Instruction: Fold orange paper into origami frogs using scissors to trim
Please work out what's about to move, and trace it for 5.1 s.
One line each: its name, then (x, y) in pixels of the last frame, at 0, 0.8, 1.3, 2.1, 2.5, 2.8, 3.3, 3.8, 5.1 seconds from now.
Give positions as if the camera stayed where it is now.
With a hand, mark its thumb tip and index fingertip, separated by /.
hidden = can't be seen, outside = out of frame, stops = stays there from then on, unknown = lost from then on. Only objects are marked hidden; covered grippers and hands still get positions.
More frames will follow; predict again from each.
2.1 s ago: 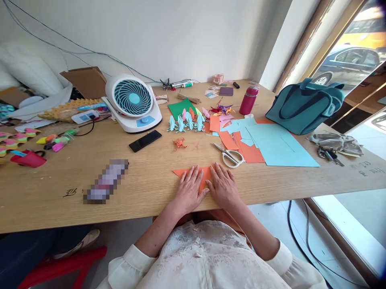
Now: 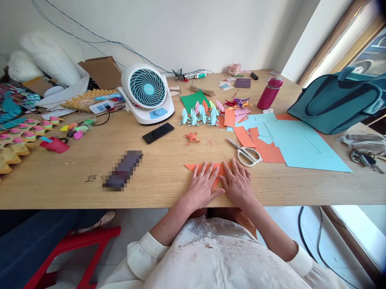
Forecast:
left hand: (225, 191)/(219, 168) (207, 184)/(199, 166) (206, 179)/(200, 165) (210, 185)/(209, 167) (209, 184)/(209, 167) (212, 184)/(209, 167) (202, 172)/(206, 169) (205, 166)/(206, 168) (203, 165)/(207, 164)
right hand: (222, 175)/(224, 163) (218, 181)/(215, 169) (218, 182)/(215, 169) (211, 183)/(209, 167) (215, 181)/(215, 167) (230, 166)/(230, 158) (226, 157)/(227, 159) (216, 160)/(218, 155) (219, 164)/(214, 163)

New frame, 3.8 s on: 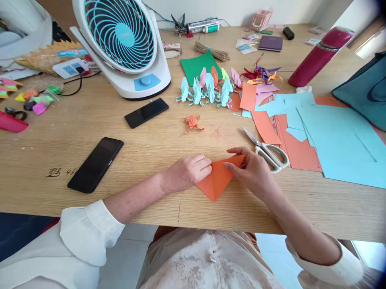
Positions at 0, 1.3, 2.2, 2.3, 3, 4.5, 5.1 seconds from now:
left hand: (207, 169)/(208, 171) (205, 168)/(211, 167) (207, 166)/(210, 164) (205, 163)/(210, 163) (206, 163)/(211, 163) (209, 174)/(212, 163) (211, 173)/(218, 166)
right hand: (225, 163)/(227, 154) (228, 170)/(221, 169) (234, 163)/(242, 144) (234, 163)/(242, 143) (230, 163)/(232, 152) (232, 184)/(216, 174) (233, 184)/(214, 174)

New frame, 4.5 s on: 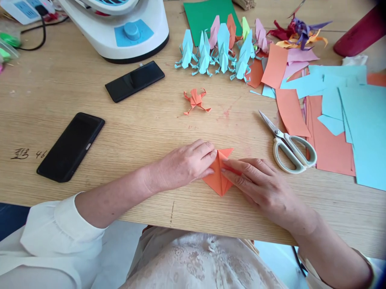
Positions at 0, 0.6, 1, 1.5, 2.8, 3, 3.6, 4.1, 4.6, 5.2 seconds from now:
left hand: (212, 169)/(217, 156) (215, 169)/(225, 161) (215, 169)/(225, 159) (215, 169)/(225, 159) (214, 168)/(223, 157) (216, 168)/(223, 156) (217, 168)/(222, 157) (215, 168)/(223, 158) (210, 168)/(222, 162) (217, 171)/(222, 162)
right hand: (239, 184)/(220, 171) (241, 185)/(219, 171) (242, 187)/(219, 174) (241, 186)/(222, 174) (237, 189)/(222, 184) (237, 188)/(222, 182) (236, 189)/(221, 182) (238, 191)/(221, 184) (238, 189)/(222, 184) (238, 193)/(220, 184)

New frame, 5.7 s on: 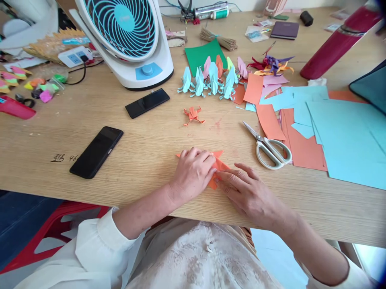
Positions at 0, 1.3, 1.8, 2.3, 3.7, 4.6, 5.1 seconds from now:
folded orange paper triangle: (216, 168) (213, 168) (214, 168) (214, 169) (214, 170) (210, 170) (209, 172)
left hand: (215, 168)/(213, 165) (211, 172)/(211, 167) (211, 172)/(212, 166) (210, 172)/(212, 166) (214, 174)/(212, 167) (208, 161)/(210, 159) (213, 170)/(210, 152)
right hand: (229, 191)/(216, 185) (228, 165)/(217, 164) (234, 170)/(220, 168) (243, 175)/(225, 173) (241, 169)/(228, 164) (238, 167)/(227, 163) (235, 164)/(225, 159)

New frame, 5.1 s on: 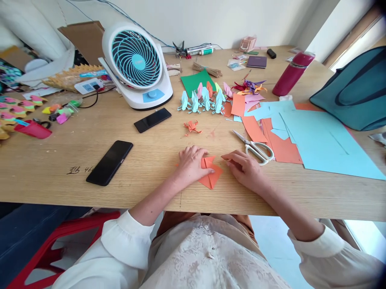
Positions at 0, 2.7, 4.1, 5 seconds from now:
folded orange paper triangle: (209, 173) (212, 149) (216, 174) (216, 169)
left hand: (213, 171)/(208, 156) (203, 149)/(197, 141) (218, 159)/(218, 159) (214, 151)/(212, 149)
right hand: (230, 163)/(222, 160) (246, 178)/(238, 167) (232, 174)/(221, 172) (232, 173)/(221, 173)

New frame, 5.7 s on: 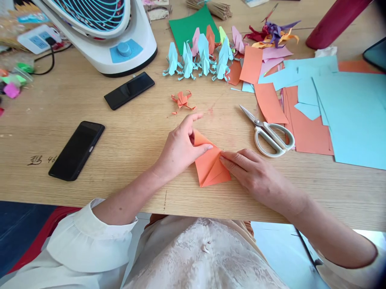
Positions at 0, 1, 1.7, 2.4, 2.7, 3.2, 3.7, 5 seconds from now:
folded orange paper triangle: (209, 163) (214, 169) (213, 168) (213, 168) (214, 170) (217, 170) stops
left hand: (211, 148)/(205, 119) (212, 154)/(219, 151) (209, 154)/(213, 150) (212, 154)/(216, 152) (210, 158)/(217, 155) (205, 166)/(216, 165) (201, 170)/(214, 172) (202, 171)/(217, 170)
right hand: (235, 169)/(216, 167) (234, 168)/(221, 162) (228, 165)/(219, 161) (229, 164)/(215, 157) (229, 163)/(216, 156) (229, 162)/(216, 156) (229, 164)/(215, 159) (235, 184)/(219, 177)

